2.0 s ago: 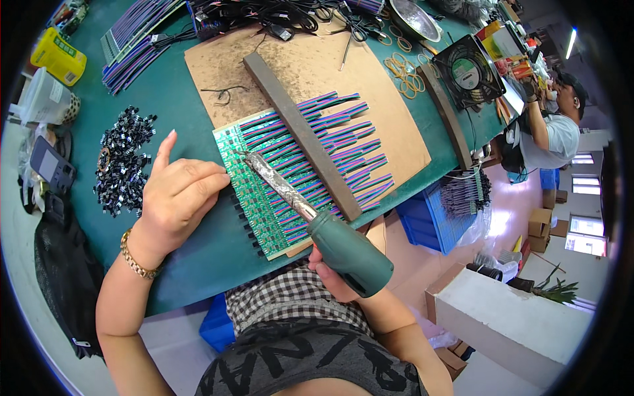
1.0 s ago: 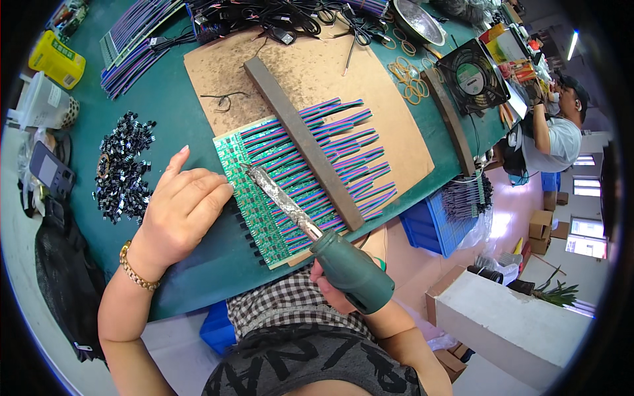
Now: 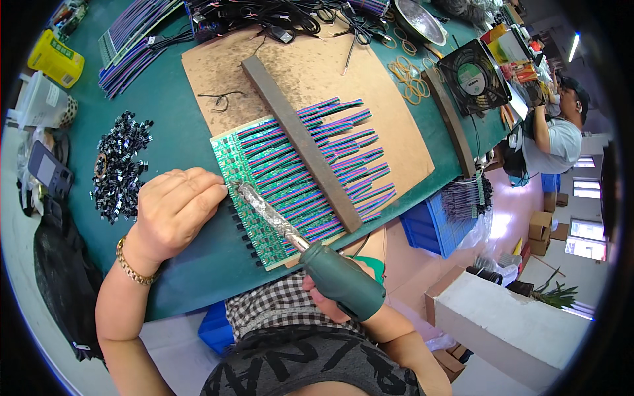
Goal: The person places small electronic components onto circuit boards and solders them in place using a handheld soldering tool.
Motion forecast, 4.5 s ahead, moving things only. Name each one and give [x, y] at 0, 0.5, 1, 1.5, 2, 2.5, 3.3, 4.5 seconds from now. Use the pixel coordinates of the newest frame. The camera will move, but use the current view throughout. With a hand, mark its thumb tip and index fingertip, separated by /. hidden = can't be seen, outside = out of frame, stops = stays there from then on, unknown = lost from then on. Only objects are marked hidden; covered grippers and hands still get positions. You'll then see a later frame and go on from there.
green soldering gun: [321, 260] [325, 262] [328, 265] [350, 248] [350, 243] [338, 244] [329, 242] [312, 248]
left hand: [218, 200]/[219, 188] [218, 200]/[219, 188] [217, 199]/[218, 188] [175, 159]/[184, 139] [146, 135]/[143, 130] [190, 161]/[187, 154] [209, 179]/[217, 174] [208, 185]/[213, 181]
right hand: [307, 285]/[307, 266] [307, 300]/[311, 267] [305, 294]/[309, 268] [321, 279]/[322, 270] [325, 276]/[326, 265] [313, 277]/[323, 237] [313, 279]/[315, 253] [305, 285]/[304, 262]

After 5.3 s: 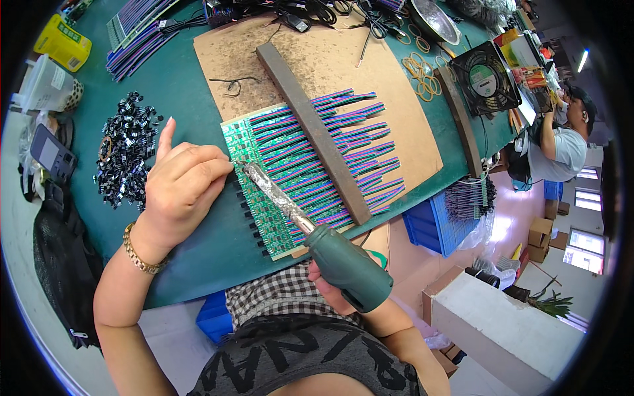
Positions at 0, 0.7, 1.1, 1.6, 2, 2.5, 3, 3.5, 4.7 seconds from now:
green soldering gun: [326, 245] [345, 233] [349, 233] [366, 195] [353, 206] [335, 211] [339, 211] [329, 209] [316, 234]
small black electronic component: hidden hidden hidden [204, 152] [183, 132] stops
small black electronic component: hidden hidden hidden hidden hidden [199, 149] [213, 144] [225, 140] [230, 152]
left hand: [215, 174]/[223, 169] [195, 159]/[203, 150] [155, 126]/[155, 118] [195, 156]/[199, 141] [190, 148]/[193, 140] [189, 152]/[193, 140] [212, 167]/[218, 158] [204, 152]/[211, 140] [214, 163]/[221, 156]
right hand: [307, 287]/[313, 255] [322, 270]/[320, 251] [319, 273]/[332, 239] [348, 265]/[335, 217] [339, 275]/[320, 226] [316, 271]/[318, 232] [315, 271]/[316, 229] [314, 270]/[316, 232] [303, 278]/[304, 270]

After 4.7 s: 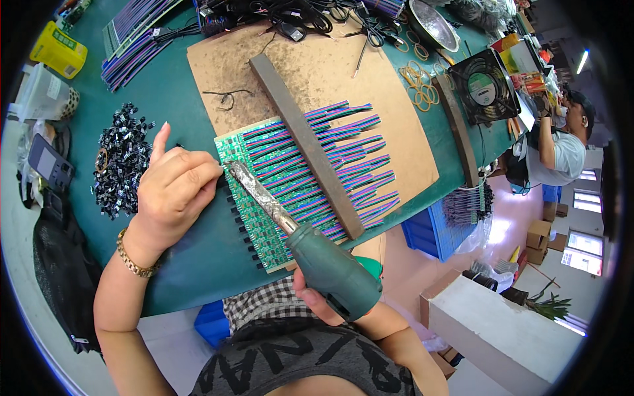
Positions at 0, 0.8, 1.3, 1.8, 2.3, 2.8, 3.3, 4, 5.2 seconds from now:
green soldering gun: [310, 246] [324, 253] [317, 246] [328, 242] [338, 235] [339, 227] [326, 229] [322, 232] [310, 237]
right hand: [297, 289]/[298, 281] [303, 298]/[303, 280] [301, 293]/[300, 278] [305, 293]/[302, 260] [315, 286]/[313, 285] [320, 293]/[314, 247] [306, 292]/[300, 258] [304, 290]/[299, 256] [301, 297]/[294, 267]

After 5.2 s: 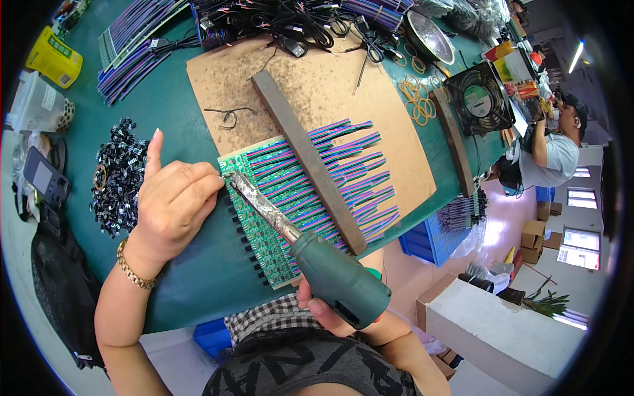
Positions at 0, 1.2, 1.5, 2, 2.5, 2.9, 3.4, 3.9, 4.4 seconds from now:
green soldering gun: [313, 251] [325, 257] [327, 247] [333, 251] [319, 230] [302, 226] [291, 234] [292, 237] [315, 236]
small black electronic component: hidden hidden [180, 164] [207, 152] [218, 168] stops
left hand: [206, 185]/[216, 183] [190, 187]/[201, 178] [161, 168]/[166, 153] [196, 162]/[199, 157] [204, 170]/[209, 169] stops
right hand: [306, 310]/[299, 281] [307, 308]/[305, 289] [308, 301]/[309, 263] [311, 299]/[314, 273] [301, 295]/[296, 258] [290, 294]/[291, 279] [291, 301]/[285, 286] [293, 307]/[285, 288] [295, 302]/[293, 283]

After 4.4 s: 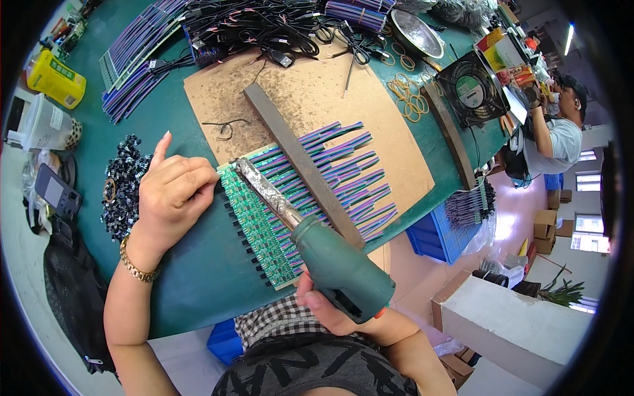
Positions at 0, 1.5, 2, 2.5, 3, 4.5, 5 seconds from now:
green soldering gun: [315, 238] [497, 91] [426, 60] [415, 136] [420, 216] [447, 224] [410, 288]
black cable with stripped ends: hidden hidden hidden hidden hidden [198, 201] [265, 292]
left hand: [205, 179]/[211, 178] [162, 161]/[167, 153] [123, 152]/[129, 145] unknown
right hand: [298, 303]/[295, 285] [458, 133]/[471, 105] [411, 90]/[418, 93] [398, 185]/[400, 169] [402, 256]/[408, 240] [424, 263]/[426, 237] [390, 321]/[386, 283]

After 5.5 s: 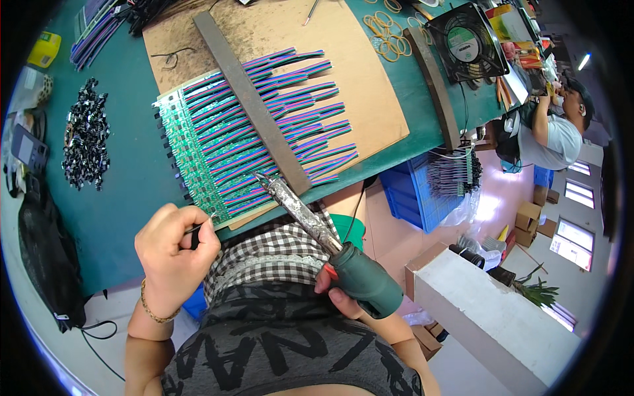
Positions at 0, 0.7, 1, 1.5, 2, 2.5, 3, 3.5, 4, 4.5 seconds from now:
green soldering gun: [352, 264] [336, 289] [330, 289] [354, 285] [333, 290] [321, 288] [345, 279] [337, 276] [318, 280] [346, 272]
black cable with stripped ends: [195, 236] [206, 243] [207, 243] [209, 243] [202, 236] [198, 234] [197, 232] hidden hidden hidden
left hand: [201, 223]/[200, 226] [216, 226]/[209, 232] [215, 225]/[210, 232] [214, 225]/[211, 231] [212, 221]/[206, 227] [207, 221]/[202, 225] [205, 223]/[199, 225] [196, 241]/[210, 220] [197, 236]/[209, 218] [197, 232]/[209, 218]
right hand: [322, 291]/[318, 261] [325, 312]/[320, 295] [323, 312]/[316, 292] [324, 304]/[319, 287] [320, 309]/[316, 295] [313, 301]/[314, 287] [320, 303]/[322, 283] [318, 307]/[316, 281] [312, 309]/[311, 285] [323, 304]/[318, 274]

